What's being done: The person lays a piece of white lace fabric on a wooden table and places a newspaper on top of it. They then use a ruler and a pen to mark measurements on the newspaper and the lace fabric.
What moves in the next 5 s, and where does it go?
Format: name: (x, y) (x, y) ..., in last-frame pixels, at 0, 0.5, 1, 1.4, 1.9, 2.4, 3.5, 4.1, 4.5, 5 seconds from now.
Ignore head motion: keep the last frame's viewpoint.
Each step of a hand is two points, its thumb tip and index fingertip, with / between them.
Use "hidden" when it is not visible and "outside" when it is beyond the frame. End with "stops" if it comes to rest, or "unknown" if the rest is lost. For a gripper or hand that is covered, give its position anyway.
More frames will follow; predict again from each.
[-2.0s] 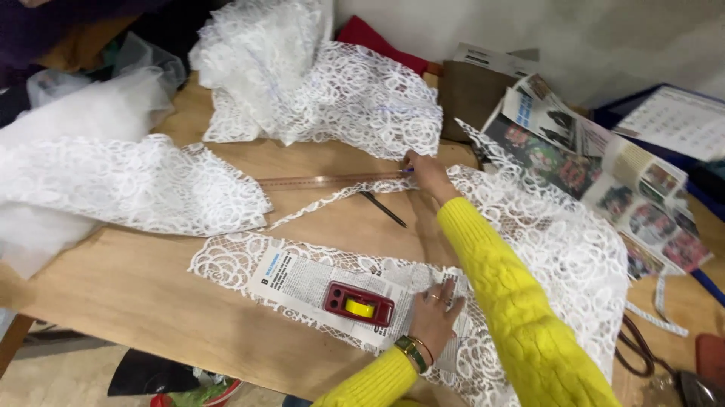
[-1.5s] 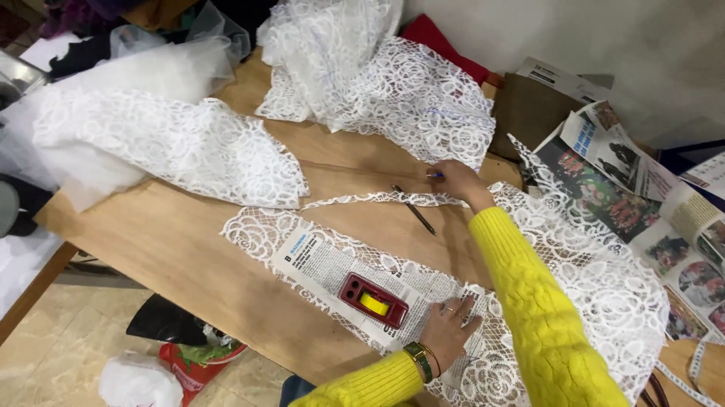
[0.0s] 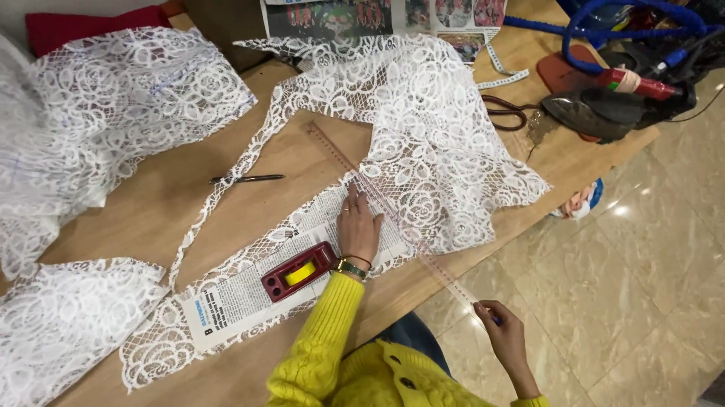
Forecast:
long clear pink ruler: (399, 223) (406, 229) (406, 229) (406, 229) (406, 229) (406, 229) (404, 228) (413, 129) (394, 113) (355, 134)
blue pen: (495, 318) (491, 274) (426, 236) (405, 183) (384, 174) (391, 181) (491, 300) (496, 150) (488, 120) (440, 113)
left hand: (382, 216)/(364, 193) (396, 218)/(365, 186) (397, 218)/(367, 188) (398, 221)/(366, 189) (397, 223)/(368, 191) (397, 222)/(367, 189) (390, 213)/(360, 191) (395, 219)/(364, 189) (397, 216)/(343, 194) (407, 225)/(367, 204)
right hand: (476, 308)/(474, 312) (497, 272)/(500, 269) (427, 230)/(415, 227) (392, 182)/(383, 181) (372, 180)/(375, 179) (385, 193)/(388, 193) (476, 289)/(473, 290) (483, 146)/(486, 144) (470, 118)/(477, 127) (429, 121)/(426, 116)

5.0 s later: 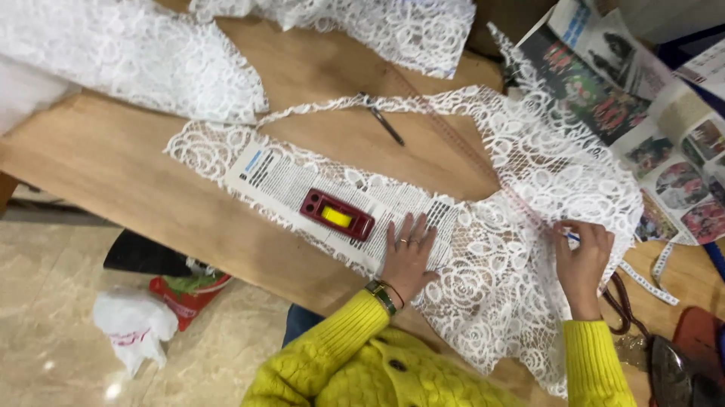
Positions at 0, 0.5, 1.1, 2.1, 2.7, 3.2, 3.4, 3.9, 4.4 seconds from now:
blue pen: (571, 236) (418, 228) (464, 223) (462, 220) (461, 217) (374, 227) (333, 221) (333, 215) (334, 216)
left hand: (440, 276)/(434, 227) (399, 290)/(407, 277) (395, 284)/(401, 277) (388, 279)/(414, 261) (402, 287)/(413, 266) (282, 238)/(283, 231) (222, 200)/(217, 194) (237, 175)/(224, 179) (234, 176)/(222, 180)
right hand: (555, 231)/(557, 225) (400, 230)/(396, 211) (448, 229)/(454, 216) (452, 229)/(456, 215) (451, 229)/(457, 213) (362, 242)/(363, 212) (326, 242)/(328, 200) (319, 229)/(326, 194) (319, 228)/(327, 192)

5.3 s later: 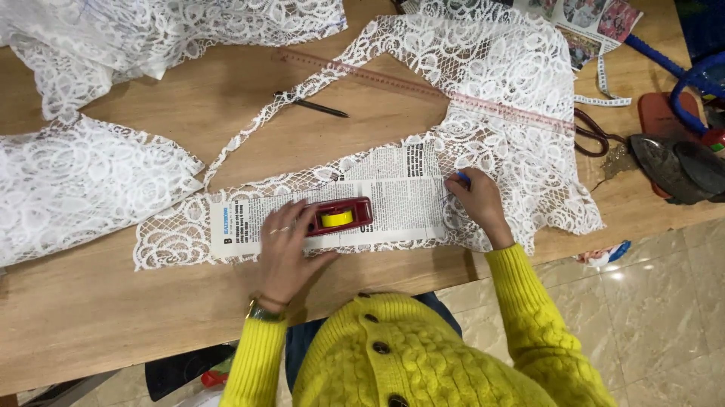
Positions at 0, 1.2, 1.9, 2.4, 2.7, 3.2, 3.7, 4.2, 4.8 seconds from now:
blue pen: (462, 176) (461, 180) (487, 175) (520, 167) (482, 153) (426, 140) (440, 136) (438, 137) (446, 133)
left hand: (336, 252)/(315, 206) (330, 237)/(328, 204) (432, 238)/(436, 217) (431, 193)/(429, 163) (432, 191)/(428, 160) stops
right hand: (447, 186)/(451, 182) (444, 188)/(452, 188) (470, 176)/(471, 173) (525, 149)/(500, 156) (484, 147)/(467, 150) (427, 143)/(423, 140) (440, 143)/(436, 141) (437, 142)/(434, 140) (446, 140)/(443, 138)

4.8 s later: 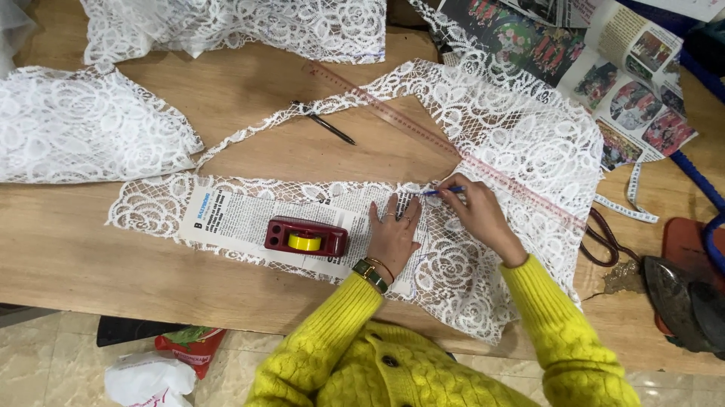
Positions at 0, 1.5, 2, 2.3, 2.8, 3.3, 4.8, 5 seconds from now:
blue pen: (443, 191) (414, 176) (390, 185) (391, 187) (416, 184) (380, 177) (359, 167) (365, 170)
left hand: (418, 242)/(419, 206) (423, 245)/(404, 204) stops
right hand: (440, 198)/(439, 194) (414, 167)/(402, 174) (387, 189)/(382, 187) (390, 191)/(385, 190) (407, 186)/(407, 188) (373, 186)/(379, 188) (350, 176)/(354, 177) (352, 179)/(355, 179)

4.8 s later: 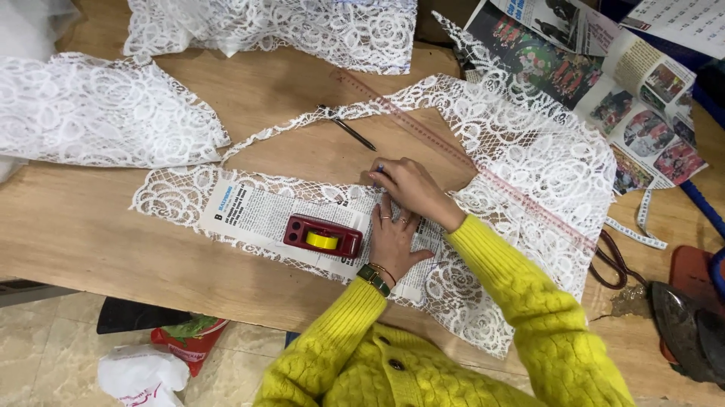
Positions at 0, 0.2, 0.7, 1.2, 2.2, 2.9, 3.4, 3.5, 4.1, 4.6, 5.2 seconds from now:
blue pen: (379, 171) (386, 174) (384, 187) (391, 186) (381, 205) (218, 192) (218, 196) (218, 195) (224, 193) (199, 178) (209, 177)
left hand: (434, 256)/(418, 211) (433, 254)/(418, 210) (432, 258)/(419, 210) (433, 260)/(418, 209) (335, 269)/(332, 256) (187, 210)/(192, 200) (188, 229)/(183, 220) (188, 230)/(183, 221) (208, 225)/(207, 214) (246, 219)/(232, 190) (242, 217)/(229, 188)
right hand: (370, 179)/(374, 180) (373, 182)/(375, 183) (375, 192)/(373, 192) (387, 191)/(383, 190) (401, 206)/(386, 204) (226, 198)/(218, 191) (224, 198)/(219, 193) (224, 196)/(219, 193) (228, 196)/(224, 190) (198, 183)/(195, 176) (213, 181)/(210, 176)

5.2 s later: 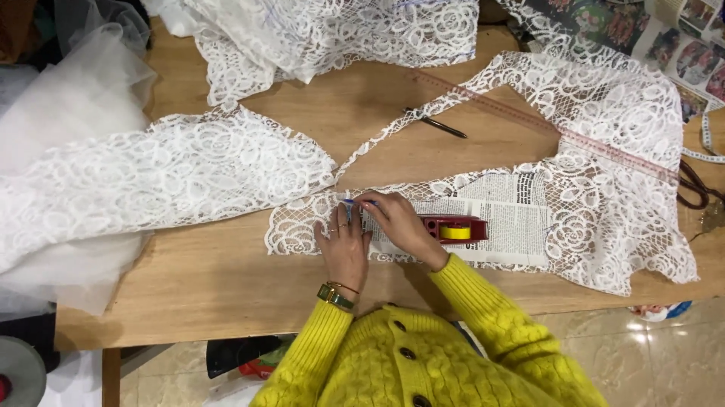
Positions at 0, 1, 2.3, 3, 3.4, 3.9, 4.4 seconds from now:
blue pen: (356, 201) (394, 197) (444, 193) (437, 196) (444, 193) (459, 190) (477, 190)
left hand: (371, 231)/(355, 207) (377, 231)/(365, 206) (388, 228)/(377, 204) (396, 221)/(413, 206) (392, 227)/(412, 206) stops
right hand: (364, 204)/(354, 201) (397, 198)/(390, 194) (446, 191)/(439, 188) (443, 194)/(435, 191) (452, 191)/(444, 190) (465, 186)/(458, 185) (490, 187)/(478, 184)

